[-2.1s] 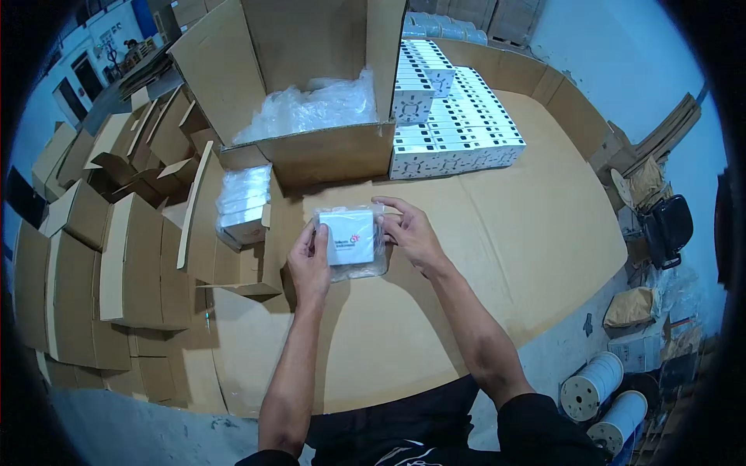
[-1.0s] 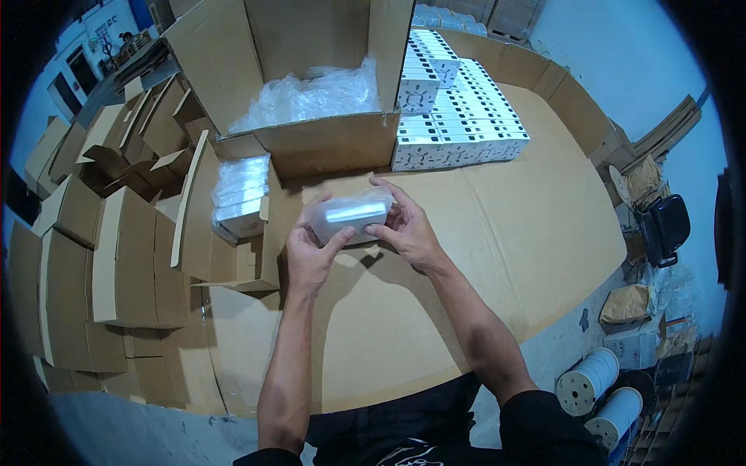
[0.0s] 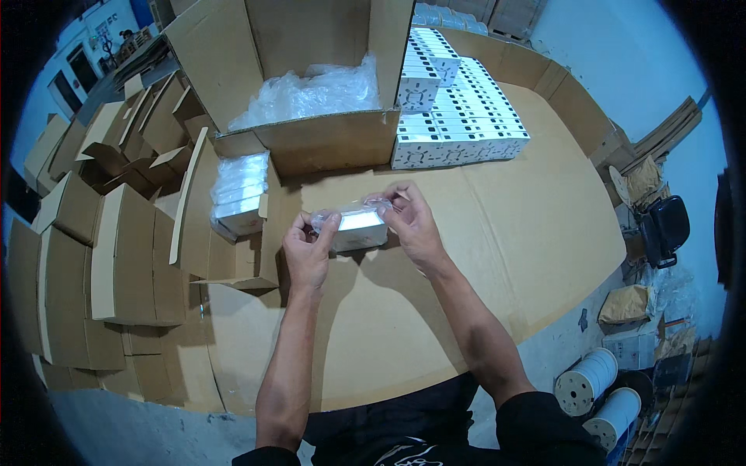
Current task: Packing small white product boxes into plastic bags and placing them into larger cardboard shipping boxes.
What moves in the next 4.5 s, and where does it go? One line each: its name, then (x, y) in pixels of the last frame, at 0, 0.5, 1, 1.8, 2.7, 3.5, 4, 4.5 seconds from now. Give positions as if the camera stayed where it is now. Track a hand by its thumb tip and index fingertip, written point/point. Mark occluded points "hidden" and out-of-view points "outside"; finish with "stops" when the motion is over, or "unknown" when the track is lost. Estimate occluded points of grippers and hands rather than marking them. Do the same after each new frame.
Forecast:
white product box in clear plastic bag: (356, 228) (356, 229) (360, 224) (357, 230) (280, 188) (234, 226) (243, 232) (245, 233)
small white product box: (445, 71) (445, 71) (445, 71) (445, 71) (232, 196) (375, 76) hidden hidden
left hand: (335, 216)/(326, 227) (341, 219)/(330, 220) (378, 260)/(382, 251) (357, 231)/(346, 212) (349, 319)/(338, 295) (352, 314)/(342, 293) stops
right hand: (377, 211)/(381, 203) (375, 226)/(367, 213) (375, 221)/(369, 207) (384, 218)/(374, 201) (337, 187)/(328, 164) (281, 206)/(267, 191) (278, 218)/(265, 209) (271, 220)/(267, 207)

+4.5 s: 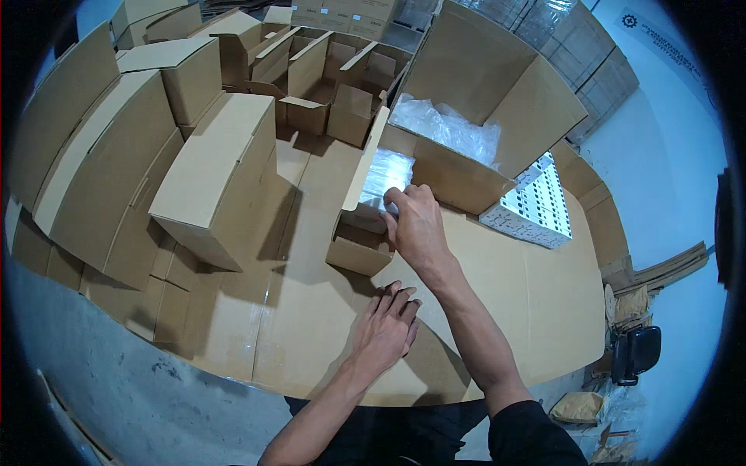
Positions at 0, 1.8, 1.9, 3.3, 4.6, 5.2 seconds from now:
small white product box: hidden (543, 165) (543, 165) (467, 231) stops
left hand: (415, 324)/(415, 303) (428, 259)/(433, 246) (427, 259)/(432, 246) (428, 227)/(429, 229) (457, 230)/(452, 208) (429, 125)/(408, 113)
right hand: (386, 216)/(389, 203) (532, 176)/(542, 159) (532, 176)/(542, 160) (458, 263)/(469, 244) (463, 257)/(479, 234) (464, 255)/(469, 236)

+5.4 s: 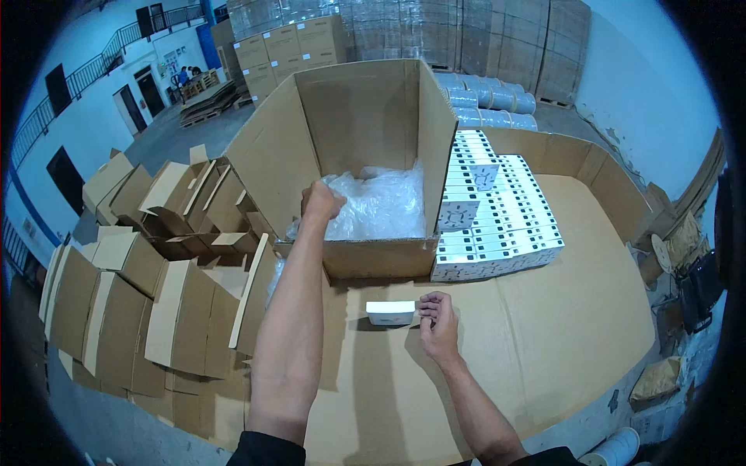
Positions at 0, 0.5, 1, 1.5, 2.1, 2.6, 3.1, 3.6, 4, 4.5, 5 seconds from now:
clear plastic bag: (336, 192) (343, 183) (387, 356) (389, 359) (398, 344) (393, 334) (405, 348) (390, 356) (382, 364) (385, 363) (389, 356)
left hand: (344, 199)/(329, 195) (326, 193)/(322, 189) (369, 361)/(366, 356) (360, 339)/(362, 343) (358, 346)/(351, 341) (376, 356)/(370, 348) (377, 366)/(375, 349) (365, 343)/(371, 339) (350, 337)/(359, 342) (358, 342)/(364, 340) (390, 366)/(381, 345)
right hand: (429, 317)/(428, 297) (432, 309)/(435, 296) (397, 360)/(406, 343) (425, 339)/(421, 342) (424, 347)/(428, 344) (421, 347)/(423, 347) (427, 344)/(423, 345) (422, 344)/(415, 349) (408, 346)/(406, 353) (412, 343)/(406, 349) (419, 342)/(415, 347)

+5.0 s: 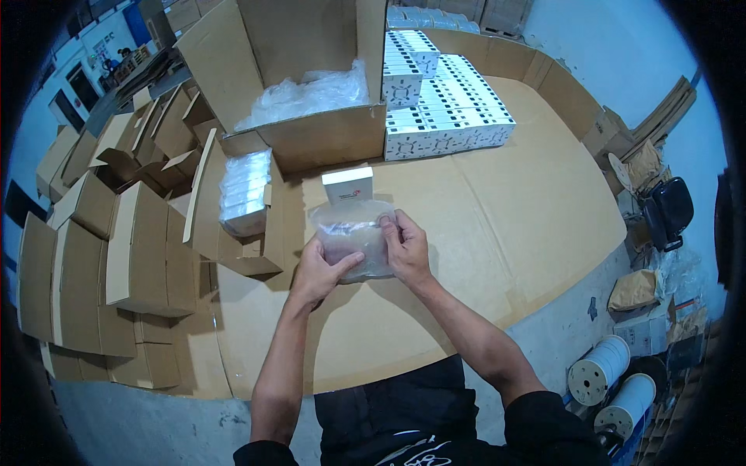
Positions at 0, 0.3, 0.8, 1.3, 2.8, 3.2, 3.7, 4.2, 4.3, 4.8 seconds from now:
small white product box: (349, 186) (349, 186) (349, 186) (349, 186) (349, 186) (345, 185) (355, 176) (350, 178) (350, 186) (347, 218)
left hand: (357, 250)/(343, 232) (364, 262)/(349, 242) (363, 260)/(350, 240) (363, 256)/(347, 234) (363, 265)/(345, 232) (358, 261)/(336, 230) (357, 262)/(337, 228) (355, 261)/(335, 227) (353, 261)/(333, 227) (342, 238)/(335, 223)
right hand: (382, 219)/(379, 228) (394, 212)/(396, 197) (384, 227)/(387, 218) (365, 227)/(364, 215) (371, 178)/(365, 169) (371, 187)/(369, 158) (373, 180)/(376, 159) (377, 177)/(384, 167) (377, 179)/(383, 169) (364, 197)/(368, 188)

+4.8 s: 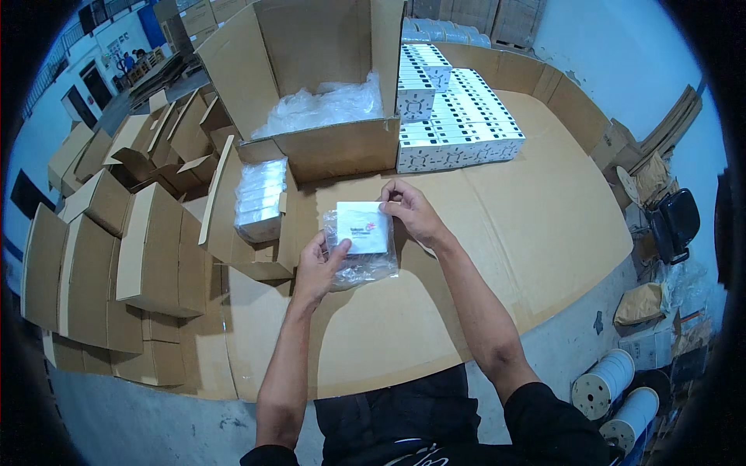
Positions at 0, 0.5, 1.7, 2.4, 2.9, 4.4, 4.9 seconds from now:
small white product box: (361, 227) (359, 210) (357, 215) (357, 223) (359, 221) (356, 220) (368, 206)
clear plastic bag: (361, 249) (360, 222) (353, 212) (354, 220) (356, 217) (354, 220) (365, 207)
left hand: (356, 247)/(349, 232) (344, 213)/(344, 211) (347, 211)/(342, 199) (341, 211)/(336, 215) (339, 208)/(331, 212) (357, 217)/(346, 201) (363, 256)/(345, 230)
right hand: (378, 208)/(382, 199) (372, 210)/(366, 206) (369, 215)/(366, 191) (372, 206)/(382, 208) (387, 204)/(379, 193) (379, 208)/(371, 192) (389, 203)/(385, 191)

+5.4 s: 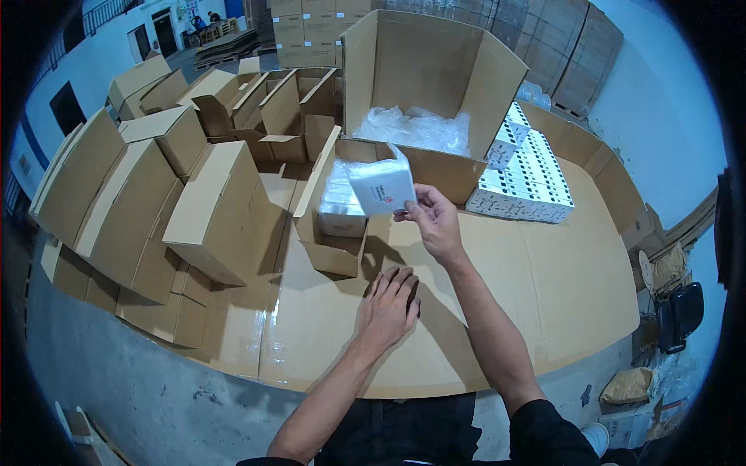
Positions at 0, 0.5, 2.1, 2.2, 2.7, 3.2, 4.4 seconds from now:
small white product box: (382, 188) (355, 204) (330, 224) (338, 226) stops
clear plastic bag: (382, 184) (353, 201) (330, 221) (339, 223) stops
small white product box: (520, 129) (520, 129) (520, 129) (520, 129) (520, 129) (510, 131) (435, 222)
left hand: (415, 302)/(413, 278) (415, 299)/(413, 277) (404, 305)/(400, 288) (407, 300)/(404, 278) (410, 260)/(412, 245) (408, 238)/(409, 227) (414, 223)/(415, 213)
right hand: (407, 203)/(405, 189) (385, 214)/(382, 200) (348, 228)/(349, 223) (362, 227)/(362, 209) (525, 163)/(531, 144) (512, 148)/(519, 127) (445, 243)/(449, 228)

